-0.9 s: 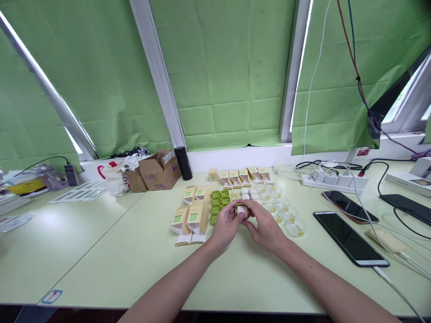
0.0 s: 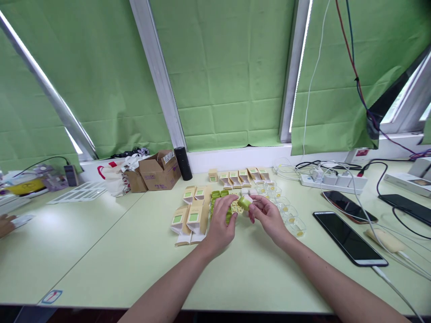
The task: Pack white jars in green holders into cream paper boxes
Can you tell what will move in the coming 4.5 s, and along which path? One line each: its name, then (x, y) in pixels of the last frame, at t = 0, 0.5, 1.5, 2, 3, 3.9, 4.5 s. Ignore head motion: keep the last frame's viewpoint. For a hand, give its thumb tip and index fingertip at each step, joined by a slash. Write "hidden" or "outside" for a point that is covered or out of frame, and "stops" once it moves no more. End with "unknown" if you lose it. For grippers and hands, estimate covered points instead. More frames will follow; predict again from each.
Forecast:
green holder with white jar: (244, 203) (242, 208) (230, 198) (232, 199) (227, 197) stops
clear plastic cup with yellow dot: (295, 228) (295, 228) (294, 226) (277, 223) (242, 221) (246, 199) (239, 207)
left hand: (236, 213)/(239, 198) (238, 214)/(243, 198) (233, 199)/(233, 203) (233, 199)/(233, 202) (227, 196)/(227, 199) stops
right hand: (249, 204)/(248, 199) (249, 203)/(245, 209) (299, 219)/(290, 215) (284, 229)/(280, 235) (248, 226)/(238, 214) (252, 194)/(248, 192) (240, 207)/(241, 195)

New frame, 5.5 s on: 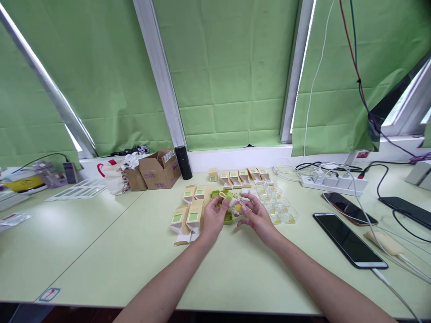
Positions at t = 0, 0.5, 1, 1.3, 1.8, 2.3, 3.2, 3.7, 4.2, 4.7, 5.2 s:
green holder with white jar: (227, 197) (231, 201) (233, 206) (233, 205) (238, 203) (238, 204) (241, 199) (238, 202) (237, 205) (243, 218) (245, 221)
clear plastic cup with yellow dot: (237, 206) (237, 208) (235, 213) (235, 212) (238, 209) (238, 209) (243, 204) (240, 206) (238, 210) (243, 225) (245, 228)
left hand: (229, 199)/(228, 199) (233, 201)/(232, 198) (236, 206)/(234, 199) (235, 205)/(233, 198) (239, 210)/(235, 198) (240, 210)/(236, 199) (236, 208)/(233, 196) (240, 210)/(232, 193) (240, 211)/(237, 198) (247, 228)/(247, 214) (248, 232)/(249, 218)
right hand: (242, 206)/(242, 196) (241, 211)/(242, 197) (236, 216)/(238, 199) (236, 215)/(238, 199) (240, 209)/(243, 197) (240, 209)/(241, 200) (250, 200)/(246, 191) (243, 209)/(250, 190) (246, 206)/(250, 191) (254, 200)/(255, 191) (253, 200)/(254, 192)

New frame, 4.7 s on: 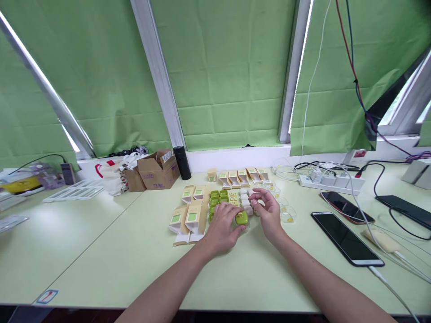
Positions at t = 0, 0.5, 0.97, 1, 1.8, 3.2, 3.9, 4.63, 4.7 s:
cream paper box with green label: (223, 177) (223, 177) (223, 177) (223, 177) (223, 178) (238, 186) (249, 190) (238, 206) (238, 206)
left hand: (245, 228)/(246, 214) (246, 232)/(248, 218) (248, 231)/(247, 214) (248, 229)/(246, 213) (221, 189)/(223, 181) (222, 206)/(228, 191) (237, 200)/(234, 182) (221, 205)/(231, 197) (222, 205)/(232, 197)
right hand: (252, 199)/(254, 191) (251, 200)/(253, 192) (251, 199)/(252, 192) (251, 199)/(252, 192) (250, 201)/(248, 201) (240, 201)/(241, 196) (245, 201)/(251, 190) (253, 198)/(248, 183) (254, 198)/(247, 185)

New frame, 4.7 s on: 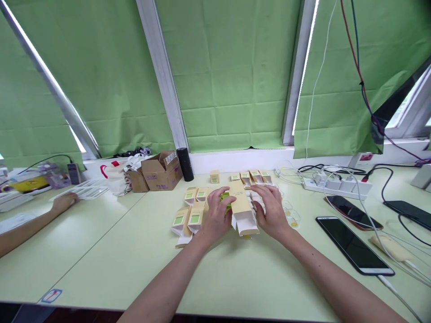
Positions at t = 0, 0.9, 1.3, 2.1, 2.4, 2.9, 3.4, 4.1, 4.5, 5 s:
cream paper box with green label: (242, 209) (233, 195) (239, 197) (243, 200) stops
left hand: (225, 208)/(236, 200) (231, 202)/(230, 190) (232, 200)/(228, 190) (237, 209)/(231, 194) (241, 213)/(238, 199) (241, 209)/(238, 199) (241, 208)/(238, 199) (242, 209)/(239, 199) (242, 214)/(241, 196) (248, 222)/(240, 194)
right hand: (258, 202)/(251, 189) (256, 211)/(251, 197) (254, 213)/(246, 199) (257, 208)/(249, 197) (254, 210)/(247, 198) (253, 211)/(247, 198) (251, 211)/(247, 198) (251, 209)/(247, 199) stops

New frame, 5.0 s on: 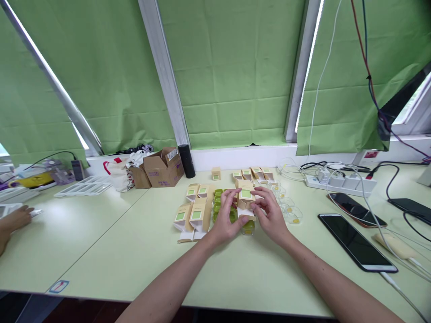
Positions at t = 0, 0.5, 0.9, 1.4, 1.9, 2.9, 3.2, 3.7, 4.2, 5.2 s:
cream paper box with green label: (246, 196) (243, 195) (242, 195) (242, 194) (242, 194) (243, 195) (242, 195) (242, 193) (243, 188) (233, 192)
left hand: (250, 218)/(242, 190) (244, 209)/(238, 192) (242, 207)/(237, 194) (241, 206)/(237, 195) (241, 205)/(237, 195) (243, 207)/(238, 196) (242, 206)/(237, 196) (242, 207)/(237, 195) (241, 205)/(237, 194) (233, 196)/(227, 189)
right hand: (254, 204)/(251, 194) (254, 206)/(248, 195) (253, 208)/(247, 197) (252, 210)/(247, 198) (251, 211)/(246, 199) (251, 208)/(247, 198) (251, 207)/(247, 199) (250, 207)/(246, 197) (247, 212)/(244, 196) (253, 212)/(246, 209)

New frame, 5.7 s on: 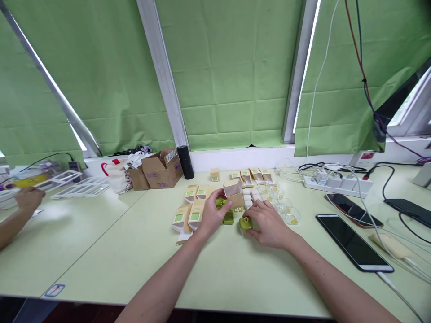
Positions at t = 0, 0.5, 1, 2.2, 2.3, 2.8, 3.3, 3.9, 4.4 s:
green holder with white jar: (246, 223) (259, 198) (263, 192) (257, 194) (256, 195) (252, 198) (255, 199) (250, 206) (246, 212)
clear plastic cup with yellow dot: (246, 231) (258, 204) (261, 197) (256, 200) (255, 200) (252, 205) (254, 204) (249, 213) (246, 219)
cream paper box with green label: (234, 196) (236, 202) (248, 223) (245, 224) stops
left hand: (232, 200)/(228, 191) (235, 207)/(232, 198) (243, 229)/(242, 217) (240, 211)/(242, 205) (239, 211)/(241, 203) (233, 217)/(241, 200) stops
right hand: (248, 231)/(246, 223) (258, 203)/(257, 194) (263, 196)/(263, 186) (261, 198)/(259, 191) (260, 199)/(258, 190) (255, 204)/(251, 195) (255, 205)/(252, 195) (251, 212)/(247, 201) (248, 220)/(247, 212)

